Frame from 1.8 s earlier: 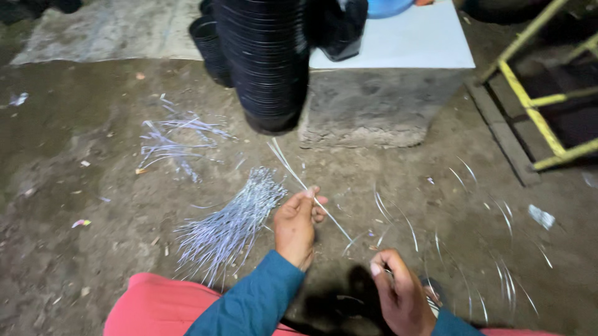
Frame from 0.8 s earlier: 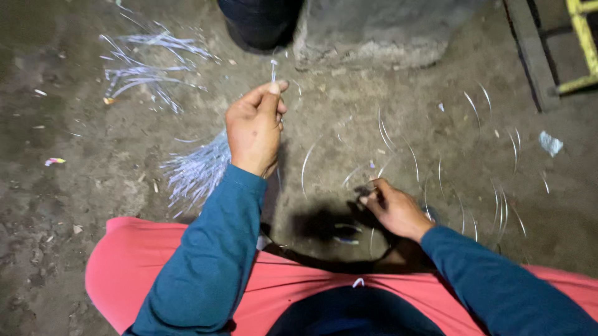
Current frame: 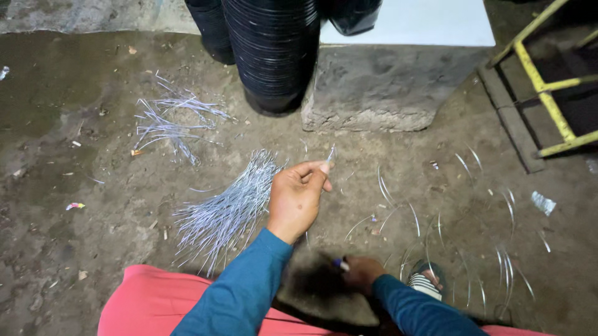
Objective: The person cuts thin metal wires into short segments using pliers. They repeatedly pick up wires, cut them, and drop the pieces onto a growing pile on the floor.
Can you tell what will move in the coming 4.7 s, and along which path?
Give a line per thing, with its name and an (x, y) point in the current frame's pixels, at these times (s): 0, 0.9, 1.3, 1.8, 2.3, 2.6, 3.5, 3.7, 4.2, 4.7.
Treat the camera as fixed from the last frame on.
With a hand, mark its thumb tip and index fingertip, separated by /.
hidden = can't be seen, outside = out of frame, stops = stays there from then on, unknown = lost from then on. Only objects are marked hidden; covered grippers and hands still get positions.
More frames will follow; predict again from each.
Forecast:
blue and cream handled pliers: (341, 265) (405, 213) (404, 212) (401, 210) (406, 208) (397, 210) (488, 177) (484, 178) (432, 212) (409, 246)
small bunch of thin wires: (328, 163) (373, 184) (373, 192) (377, 196) (383, 194) (370, 174) (467, 177) (476, 171) (417, 140) (449, 151)
left hand: (326, 169)/(331, 167) (368, 191)/(371, 192) (372, 199)/(375, 202) (375, 200)/(377, 203) (377, 199)/(383, 201) (367, 178)/(376, 178) (380, 234)/(376, 213) (386, 236)/(383, 222) (361, 207)/(369, 209) (362, 213)/(368, 219)
right hand: (343, 274)/(344, 266) (399, 225)/(409, 230) (400, 223)/(408, 221) (395, 224)/(398, 213) (393, 220)/(394, 210) (393, 224)/(382, 212) (460, 181)/(458, 170) (454, 185)/(450, 171) (420, 220)/(420, 213) (397, 259)/(401, 249)

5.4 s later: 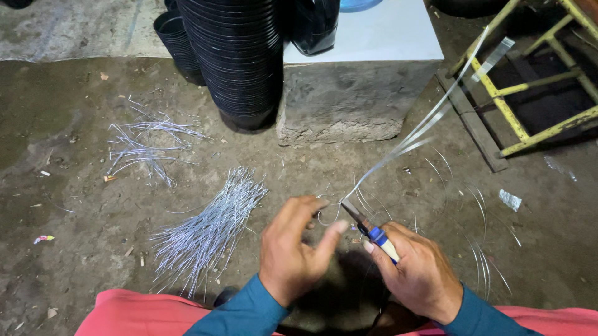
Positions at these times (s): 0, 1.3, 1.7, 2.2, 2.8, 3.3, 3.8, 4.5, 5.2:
blue and cream handled pliers: (373, 233) (368, 241) (368, 243) (369, 246) (369, 247) (372, 243) (371, 246) (400, 214) (381, 226)
small bunch of thin wires: (397, 152) (376, 147) (376, 153) (380, 148) (377, 150) (380, 154) (372, 169) (364, 145) (350, 166)
left hand: (334, 222)/(322, 206) (328, 223)/(329, 214) (333, 222)/(338, 219) (331, 220)/(339, 221) (330, 219)/(339, 224) (327, 221)/(338, 224) (330, 222)/(341, 226) (344, 228)/(351, 217) (351, 236)/(358, 233)
right hand: (369, 246)/(381, 246) (361, 254)/(369, 247) (359, 257)/(362, 245) (360, 256)/(362, 245) (360, 258)/(364, 244) (365, 257)/(364, 241) (363, 258)/(363, 242) (373, 241)/(387, 246) (360, 252)/(378, 253)

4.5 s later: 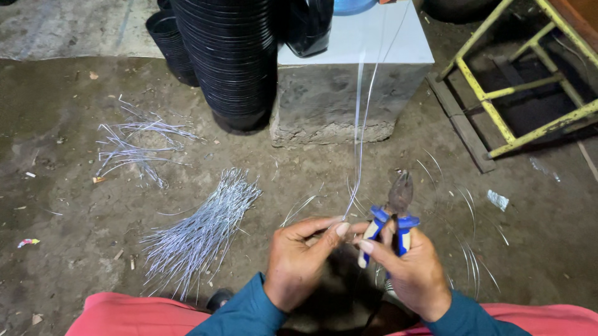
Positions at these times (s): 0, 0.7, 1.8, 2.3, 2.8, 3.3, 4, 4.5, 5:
blue and cream handled pliers: (394, 217) (376, 229) (371, 253) (370, 255) (370, 255) (364, 260) (367, 265) stops
small bunch of thin wires: (360, 149) (345, 170) (367, 187) (372, 187) (375, 186) (342, 151) (371, 165) (365, 163) (368, 170)
left hand: (340, 231)/(347, 220) (347, 239)/(354, 236) (327, 231)/(338, 241) (327, 233)/(339, 244) (329, 235)/(341, 244) (325, 223)/(326, 213) (327, 240)/(335, 223) (327, 242)/(336, 226) (319, 238)/(327, 221)
right hand: (368, 244)/(382, 249) (355, 255)/(373, 256) (363, 265)/(361, 254) (363, 265)/(362, 249) (363, 264)/(364, 249) (373, 275)/(356, 286) (376, 275)/(368, 296) (376, 274)/(381, 302) (374, 274)/(374, 298)

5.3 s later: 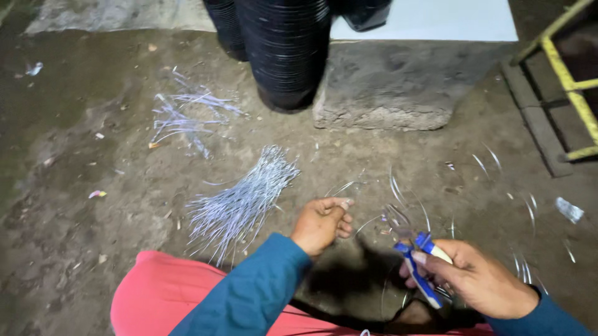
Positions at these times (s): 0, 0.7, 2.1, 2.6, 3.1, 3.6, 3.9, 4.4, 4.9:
blue and cream handled pliers: (415, 247) (393, 217) (383, 260) (405, 217) (402, 222) (404, 223) (407, 236) (409, 237) (406, 245)
small bunch of thin wires: (351, 201) (367, 210) (288, 140) (365, 189) (370, 195) (370, 197) (372, 216) (309, 171) (222, 90)
left hand: (345, 205)/(353, 202) (368, 224)/(376, 212) (290, 149)/(300, 140) (360, 198)/(363, 197) (365, 205)/(369, 207) (365, 207)/(370, 210) (370, 219)/(373, 225) (309, 165)/(307, 168) (165, 83)/(170, 96)
right hand: (419, 259)/(407, 267) (374, 233)/(381, 233) (373, 281)/(369, 265) (400, 229)/(403, 223) (398, 237)/(402, 226) (400, 237)/(404, 224) (401, 255)/(408, 262) (407, 247)/(423, 253) (404, 257)/(418, 256)

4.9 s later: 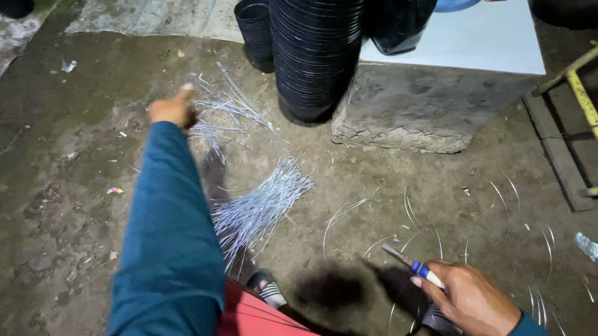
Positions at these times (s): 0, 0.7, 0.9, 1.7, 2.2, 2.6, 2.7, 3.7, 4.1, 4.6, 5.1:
blue and cream handled pliers: (417, 268) (401, 286) (405, 282) (589, 200) (527, 210) (519, 210) (531, 208) (479, 279) (405, 310) (439, 266) (434, 236)
small bunch of thin wires: (353, 206) (349, 182) (352, 183) (533, 188) (528, 262) (548, 263) (573, 266) (534, 275) (470, 251) (408, 202) (430, 203)
left hand: (187, 87)/(190, 100) (322, 220)/(317, 210) (318, 217)/(318, 217) (377, 218)/(370, 223) (418, 249)/(437, 220) (438, 226)/(444, 234) (438, 230)/(437, 237) (417, 244)/(424, 246) (405, 251)/(409, 248) (385, 225)/(391, 221) (395, 238)/(404, 235)
right hand: (414, 280)/(428, 280) (412, 298)/(419, 291) (410, 293)/(417, 284) (545, 199)/(554, 187) (495, 215)/(495, 205) (486, 218)/(485, 207) (495, 221)/(491, 208) (485, 276)/(485, 262) (412, 294)/(414, 274) (422, 261)/(440, 248) (439, 252)/(444, 225)

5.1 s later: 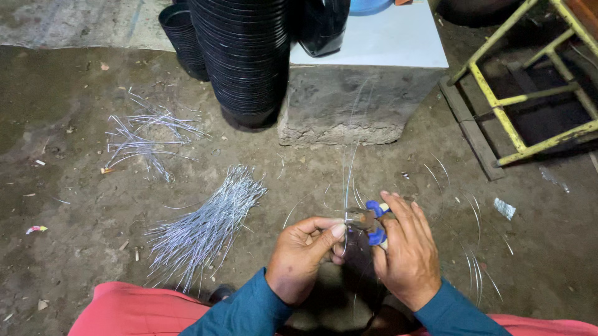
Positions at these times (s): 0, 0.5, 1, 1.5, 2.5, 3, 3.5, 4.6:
blue and cream handled pliers: (374, 224) (368, 229) (367, 229) (367, 231) (372, 250) stops
small bunch of thin wires: (347, 191) (341, 219) (340, 218) (339, 222) (361, 184) stops
left hand: (339, 231)/(348, 227) (336, 231)/(342, 231) (336, 234)/(338, 231) (336, 234)/(339, 233) (334, 231)/(337, 228) (333, 232)/(336, 228) (334, 233)/(338, 231) (335, 227)/(337, 225)
right hand: (381, 237)/(380, 212) (372, 241)/(378, 226) (376, 242)/(379, 226) (373, 242)/(377, 230) (364, 266)/(368, 260) (365, 264)/(374, 258) (363, 269)/(365, 263) (362, 260)/(366, 250)

